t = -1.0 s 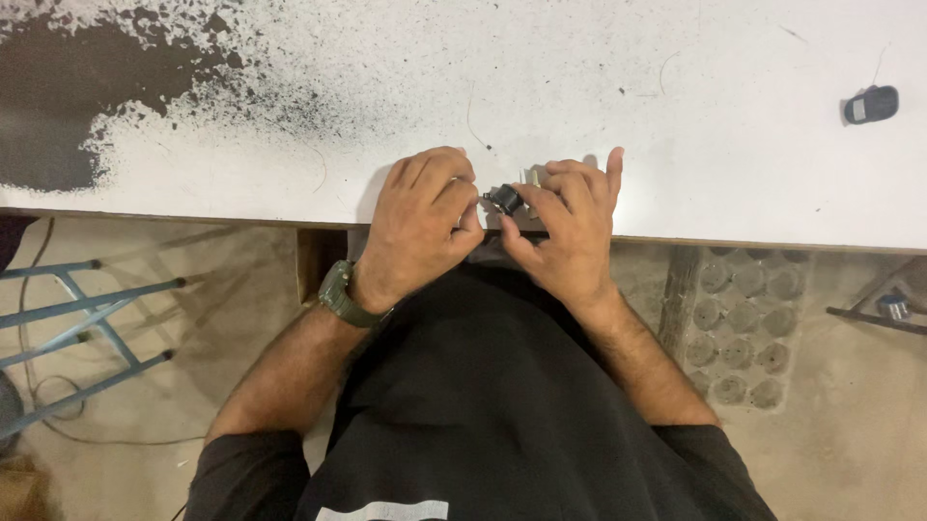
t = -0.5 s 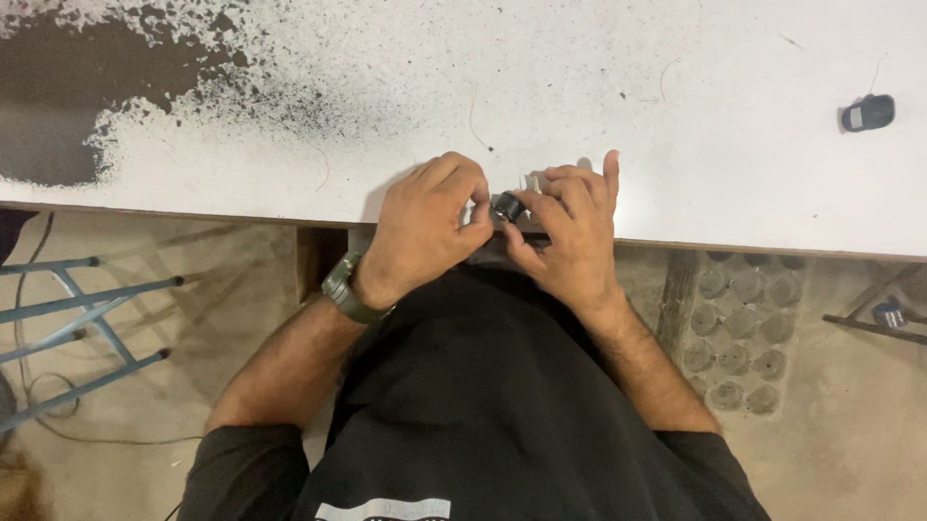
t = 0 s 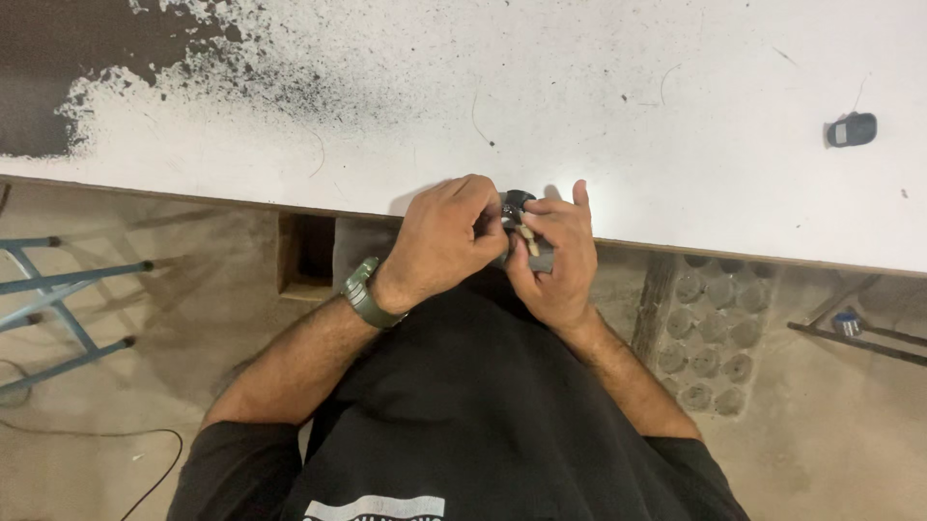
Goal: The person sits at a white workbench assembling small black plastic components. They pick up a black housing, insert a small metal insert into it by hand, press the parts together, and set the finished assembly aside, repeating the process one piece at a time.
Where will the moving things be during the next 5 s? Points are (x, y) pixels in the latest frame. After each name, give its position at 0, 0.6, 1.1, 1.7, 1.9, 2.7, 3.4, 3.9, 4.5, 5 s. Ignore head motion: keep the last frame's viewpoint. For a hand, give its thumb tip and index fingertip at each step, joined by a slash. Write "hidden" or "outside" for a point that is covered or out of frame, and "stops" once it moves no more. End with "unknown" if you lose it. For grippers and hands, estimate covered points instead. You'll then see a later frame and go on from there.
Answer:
black plastic housing: hidden hidden hidden (497, 188) (510, 190) (513, 197) stops
small blade with tape-wrapped handle: (529, 237) (548, 233) (483, 159) (520, 164) (534, 170) (552, 205) (532, 239) stops
left hand: (497, 221)/(485, 213) (511, 219)/(504, 209) outside (483, 169)/(499, 124) (484, 213)/(502, 181) (497, 220)/(495, 205) (502, 216)/(499, 216) (491, 219)/(490, 212) (500, 218)/(497, 216) (489, 216)/(488, 210)
right hand: (519, 234)/(527, 220) (537, 222)/(536, 209) (479, 172)/(478, 153) (494, 213)/(503, 182) (508, 214)/(522, 187) (531, 226)/(530, 208) (518, 229)/(522, 218) stops

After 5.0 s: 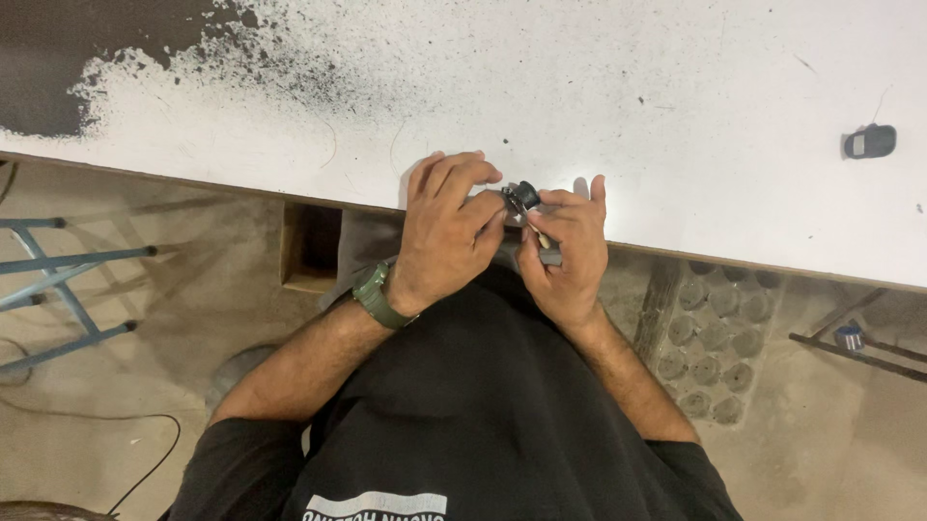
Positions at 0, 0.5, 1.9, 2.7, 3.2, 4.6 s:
black plastic housing: (521, 197) (517, 200) (524, 198) (527, 203) (530, 201) outside
small blade with tape-wrapped handle: (543, 239) hidden (554, 178) (552, 179) (573, 204) (594, 169)
left hand: (500, 215)/(499, 208) (496, 219)/(500, 208) (493, 209)/(495, 195) (509, 210)/(508, 203) (506, 207)/(492, 202) outside
right hand: (528, 228)/(534, 222) (528, 229)/(527, 223) (522, 218)/(540, 192) (520, 221)/(535, 193) (541, 222)/(551, 211) (594, 178)/(609, 163)

